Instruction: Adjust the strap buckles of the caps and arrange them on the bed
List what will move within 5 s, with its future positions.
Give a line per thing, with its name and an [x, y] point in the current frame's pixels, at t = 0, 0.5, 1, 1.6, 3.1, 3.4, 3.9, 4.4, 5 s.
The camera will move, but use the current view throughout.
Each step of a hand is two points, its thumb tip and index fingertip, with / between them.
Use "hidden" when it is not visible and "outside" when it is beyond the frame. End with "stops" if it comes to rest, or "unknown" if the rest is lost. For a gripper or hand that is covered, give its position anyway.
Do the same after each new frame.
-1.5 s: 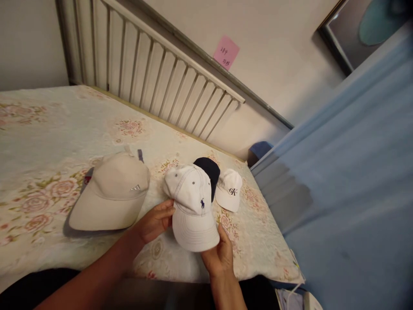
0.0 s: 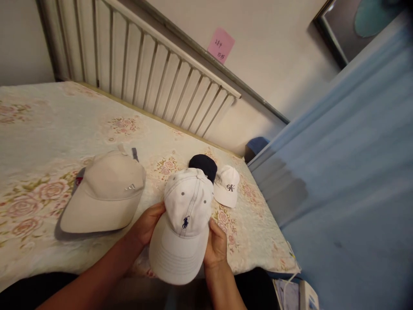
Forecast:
white cap with navy polo logo: [185, 221] [184, 230] [183, 229] [184, 225] [178, 208] [182, 160] [170, 165] [171, 168] [171, 169]
left hand: [175, 205]/[184, 200] [177, 211]/[187, 205] [178, 208]/[189, 203] [175, 209]/[186, 205] [158, 194]/[175, 193] [157, 198]/[162, 201] [158, 199]/[161, 202] [159, 200]/[162, 203] [163, 203]/[163, 204]
right hand: [210, 219]/[205, 210] [221, 214]/[215, 206] [225, 214]/[211, 208] [201, 251]/[200, 234] [195, 233]/[192, 212] [189, 182]/[191, 171] [177, 181]/[180, 175] [179, 184]/[181, 181] [178, 190]/[183, 185]

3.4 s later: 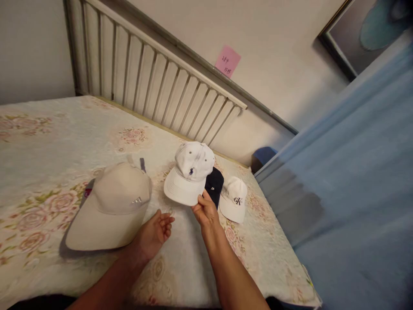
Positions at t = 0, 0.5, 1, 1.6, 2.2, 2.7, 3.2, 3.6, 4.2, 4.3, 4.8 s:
white cap with navy polo logo: [190, 172] [177, 176] [177, 179] stops
left hand: [164, 212]/[168, 215] [164, 213]/[168, 216] [165, 214]/[168, 217] [169, 217]/[170, 219] [170, 219]/[171, 219] [170, 220]/[171, 220] [179, 236]/[178, 233] [183, 249]/[188, 238] [174, 255]/[174, 234] [171, 257]/[172, 236] [168, 261]/[172, 241]
right hand: [196, 196]/[199, 183] [184, 193]/[186, 186] [185, 196]/[187, 193] [184, 203]/[189, 196] [186, 201]/[190, 198] [187, 210]/[189, 205] [194, 233]/[190, 232] [185, 247]/[182, 235] [234, 259]/[236, 245] [237, 260]/[240, 246] [204, 262]/[206, 242]

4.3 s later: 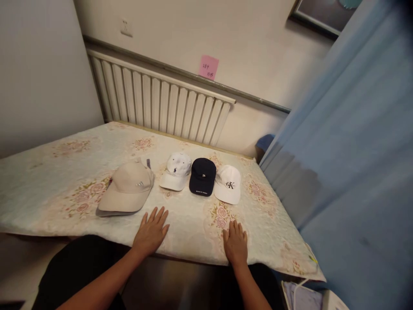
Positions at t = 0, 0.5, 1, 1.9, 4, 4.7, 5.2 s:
beige baseball cap: [128, 188] [128, 188] [128, 188] [130, 188] [131, 185] [159, 180] [191, 221]
left hand: [166, 225]/[168, 211] [164, 227]/[168, 214] [144, 220]/[148, 211] [118, 195]/[110, 196] [122, 193]/[117, 189] [145, 199]/[148, 184] [178, 232]/[182, 219]
right hand: [225, 231]/[231, 222] [192, 229]/[196, 216] [191, 228]/[193, 217] unknown

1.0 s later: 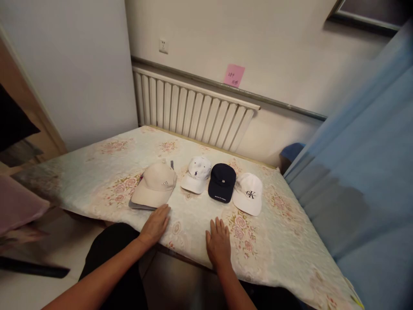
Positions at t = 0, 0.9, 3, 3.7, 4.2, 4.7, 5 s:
beige baseball cap: [156, 185] [157, 185] [159, 183] [185, 181] [211, 225] [212, 227] [213, 228]
left hand: [168, 216]/[171, 209] [148, 191]/[141, 190] [152, 189]/[148, 185] [173, 197]/[175, 183] [200, 234]/[203, 221] stops

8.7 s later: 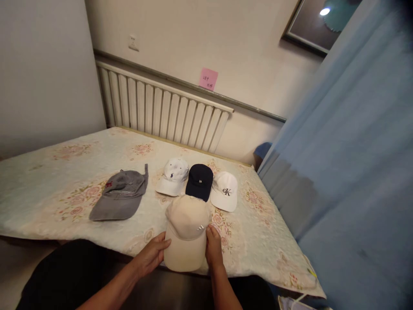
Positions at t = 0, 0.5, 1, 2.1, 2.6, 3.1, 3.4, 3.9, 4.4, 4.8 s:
beige baseball cap: [187, 231] [187, 231] [187, 231] [188, 231] [187, 232] [186, 232] [188, 230] [190, 231] [185, 224] [177, 208]
left hand: [172, 240]/[179, 229] [172, 240]/[178, 229] [172, 240]/[179, 229] [173, 240]/[178, 227] [174, 233]/[177, 229] [174, 221]/[178, 220] [180, 221]/[182, 215] [185, 216]/[192, 212] [179, 207]/[183, 202] [171, 196]/[172, 191]
right hand: [208, 227]/[203, 224] [208, 227]/[203, 223] [208, 228]/[203, 224] [208, 228]/[203, 223] [208, 228]/[203, 224] [207, 228]/[202, 226] [208, 228]/[202, 229] [207, 228]/[201, 230] [204, 230]/[200, 225] [199, 233]/[199, 223]

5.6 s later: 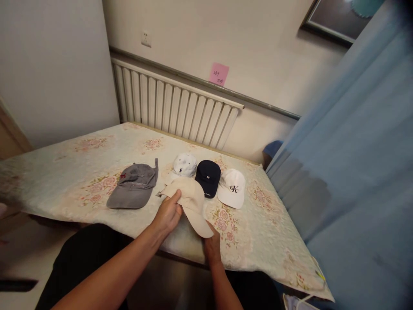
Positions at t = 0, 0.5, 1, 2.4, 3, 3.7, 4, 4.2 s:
beige baseball cap: [187, 202] [188, 200] [184, 201] [185, 207] [183, 207] [184, 212] stops
left hand: [183, 190]/[184, 184] [178, 187]/[181, 179] [176, 191]/[179, 182] [170, 190]/[174, 180] [182, 198]/[185, 189] [188, 211]/[191, 203] [180, 205]/[185, 199] [184, 206]/[187, 202]
right hand: [204, 226]/[200, 219] [204, 228]/[202, 220] [205, 235]/[199, 225] [209, 245]/[203, 228] [206, 247]/[201, 230] [207, 251]/[200, 231] stops

